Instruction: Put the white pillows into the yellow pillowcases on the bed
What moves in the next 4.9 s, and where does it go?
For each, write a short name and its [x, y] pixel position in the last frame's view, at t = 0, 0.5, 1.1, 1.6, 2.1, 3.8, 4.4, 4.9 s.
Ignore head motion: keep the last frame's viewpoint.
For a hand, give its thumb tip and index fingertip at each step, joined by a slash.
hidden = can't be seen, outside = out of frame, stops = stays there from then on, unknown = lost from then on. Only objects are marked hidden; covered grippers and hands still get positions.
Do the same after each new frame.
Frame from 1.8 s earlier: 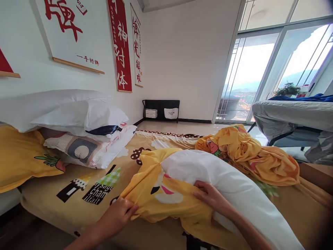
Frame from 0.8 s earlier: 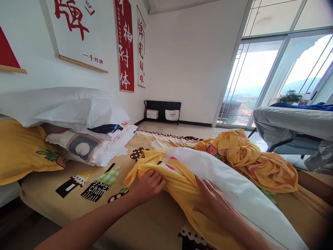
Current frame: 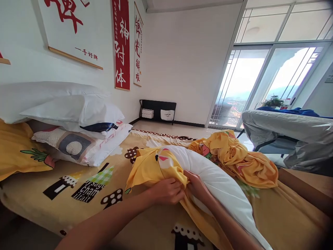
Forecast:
yellow printed pillowcase: [159, 170] [160, 178] [154, 179] [155, 190] [151, 185] [171, 178] [186, 175] [178, 176]
white pillow: [219, 186] [219, 186] [213, 186] [213, 185] [211, 189] [231, 194] [239, 230] [221, 206]
left hand: [181, 193]/[177, 193] [148, 191]/[147, 191] [174, 202]/[172, 202] [132, 178]/[130, 184] [149, 189]/[150, 185] [139, 174]/[134, 162] [166, 142]/[174, 152] [172, 171]/[174, 168]
right hand: [187, 181]/[183, 182] [192, 186]/[181, 177] [183, 193]/[173, 191] [190, 212]/[191, 213] [164, 196]/[167, 199] [198, 179]/[199, 178] [193, 157]/[196, 152] [189, 154]/[181, 154]

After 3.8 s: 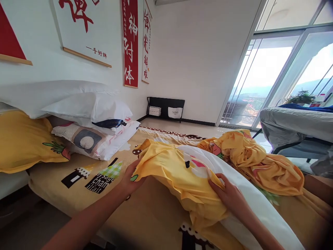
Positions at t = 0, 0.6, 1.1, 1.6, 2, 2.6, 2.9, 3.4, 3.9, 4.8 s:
yellow printed pillowcase: [180, 177] [197, 175] [188, 175] [186, 175] [191, 177] [197, 179] [195, 176] [186, 178] [179, 180] [191, 193]
white pillow: [247, 198] [259, 240] [236, 211] [235, 205] [237, 210] [251, 228] [255, 231] [249, 214] [245, 201] [245, 195]
left hand: [148, 171]/[143, 159] [175, 140]/[184, 150] [181, 170]/[183, 167] unknown
right hand: [208, 179]/[209, 179] [205, 156]/[208, 152] [200, 154]/[191, 153] [189, 151]/[194, 154] [209, 145]/[212, 151] [210, 154]/[207, 155] [231, 141]/[227, 133] [210, 171]/[205, 165] [198, 178]/[196, 182] [217, 192]/[220, 199]

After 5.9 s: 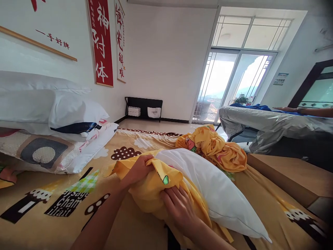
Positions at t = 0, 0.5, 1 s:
left hand: [158, 165]/[154, 168] [162, 168]/[153, 171] [158, 199]/[164, 183]
right hand: [166, 198]/[161, 196] [155, 217]/[151, 217] [153, 195]/[146, 183]

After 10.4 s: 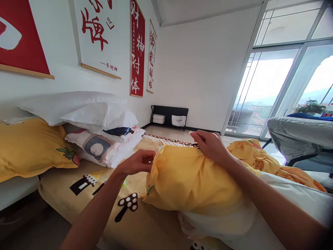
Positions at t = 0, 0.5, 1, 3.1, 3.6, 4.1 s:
yellow printed pillowcase: [190, 179] [183, 174] [179, 171] [177, 174] [177, 172] [177, 169]
white pillow: [249, 219] [247, 219] [252, 221] [262, 223] [248, 218] [247, 221]
left hand: [159, 171]/[157, 168] [152, 147]/[157, 144] [147, 150]/[149, 146] unknown
right hand: [191, 133]/[200, 143] [194, 157]/[195, 162] [199, 167]/[207, 171] [201, 145]/[197, 142] [199, 142]/[189, 143] [201, 136]/[202, 140]

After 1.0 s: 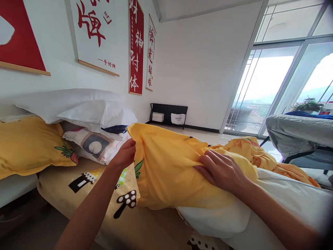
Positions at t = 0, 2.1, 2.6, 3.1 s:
white pillow: [247, 217] [257, 219] [243, 214] [243, 216]
right hand: [196, 164]/[204, 169] [199, 143]/[194, 140] [197, 139]/[187, 141] [199, 134]/[200, 138]

